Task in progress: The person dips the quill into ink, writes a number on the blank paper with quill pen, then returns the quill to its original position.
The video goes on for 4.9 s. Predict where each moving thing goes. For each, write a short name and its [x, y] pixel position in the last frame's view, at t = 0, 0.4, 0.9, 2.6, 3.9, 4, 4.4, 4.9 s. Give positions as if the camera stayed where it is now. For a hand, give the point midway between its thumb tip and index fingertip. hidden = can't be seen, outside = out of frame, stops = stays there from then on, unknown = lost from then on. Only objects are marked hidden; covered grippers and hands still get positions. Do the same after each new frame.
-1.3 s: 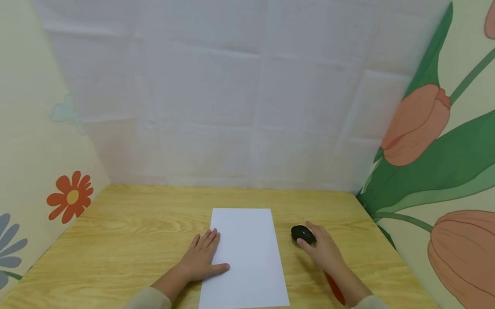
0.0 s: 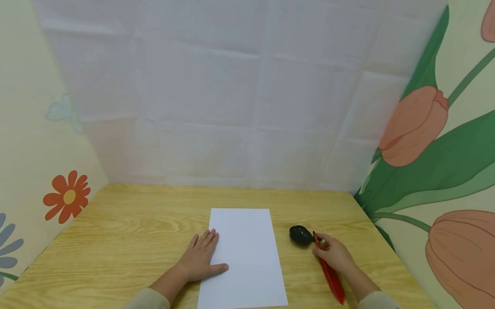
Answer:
red feather quill pen: [326, 266] [327, 267] [325, 266] [299, 257] [324, 224] [324, 226] [328, 224] [329, 227]
right hand: [305, 241] [306, 242] [307, 239] [301, 236] [300, 227] [299, 228] [297, 230] [296, 231]

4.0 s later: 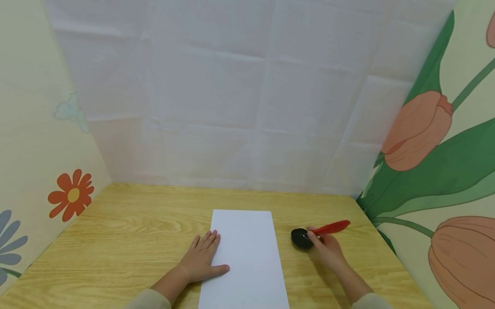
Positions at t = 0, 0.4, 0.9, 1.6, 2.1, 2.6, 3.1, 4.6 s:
red feather quill pen: [326, 229] [331, 228] [332, 231] [327, 228] [328, 227] [313, 225] [302, 222] [278, 218]
right hand: [301, 230] [298, 233] [297, 233] [297, 234] [295, 232] [282, 227] [270, 225] [250, 222]

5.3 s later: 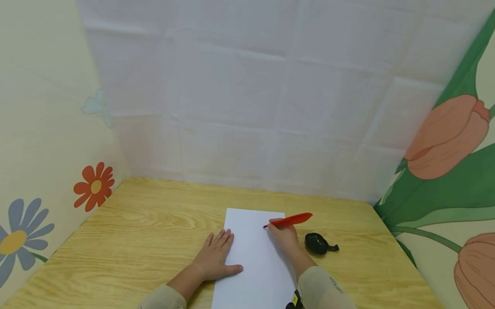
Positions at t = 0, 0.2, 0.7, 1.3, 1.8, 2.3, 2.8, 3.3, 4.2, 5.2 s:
red feather quill pen: [288, 221] [289, 221] [286, 221] [284, 222] [282, 223] [280, 224] [279, 225] [278, 225] [276, 228] [275, 231]
right hand: [261, 224] [261, 224] [259, 224] [257, 225] [254, 226] [252, 226] [250, 227] [249, 228] [245, 231] [243, 235]

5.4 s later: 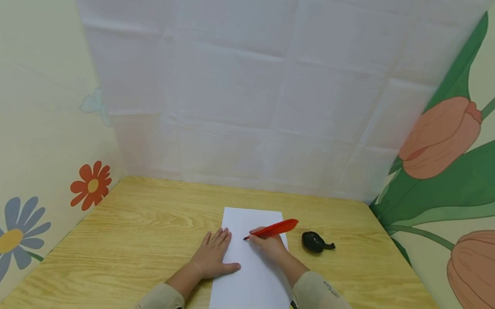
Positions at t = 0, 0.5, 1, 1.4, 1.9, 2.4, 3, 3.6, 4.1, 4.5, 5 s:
red feather quill pen: [272, 230] [271, 232] [271, 234] [271, 235] [271, 236] [270, 239] [272, 240] [273, 242] [274, 244] [275, 246] [277, 248]
right hand: [240, 235] [239, 237] [239, 239] [239, 242] [238, 244] [238, 246] [238, 250] [239, 253] [241, 255] [242, 258] [243, 260]

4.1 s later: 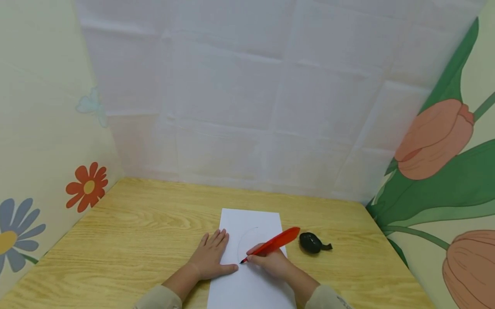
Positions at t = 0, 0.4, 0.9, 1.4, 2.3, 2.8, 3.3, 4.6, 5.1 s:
red feather quill pen: [271, 245] [272, 247] [275, 249] [277, 251] [281, 252] [282, 253] [285, 253] [291, 247] [291, 245]
right hand: [238, 256] [240, 259] [241, 261] [243, 263] [246, 265] [249, 265] [252, 265] [258, 259] [258, 257]

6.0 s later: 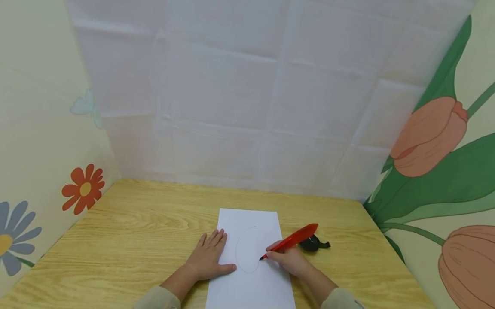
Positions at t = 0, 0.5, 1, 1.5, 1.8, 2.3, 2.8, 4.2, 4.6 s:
red feather quill pen: [289, 241] [289, 240] [289, 239] [288, 237] [288, 235] [286, 234] [284, 233] [279, 229] [277, 228]
right hand: [258, 253] [258, 251] [258, 249] [257, 247] [257, 245] [256, 243] [254, 242] [249, 238] [247, 237]

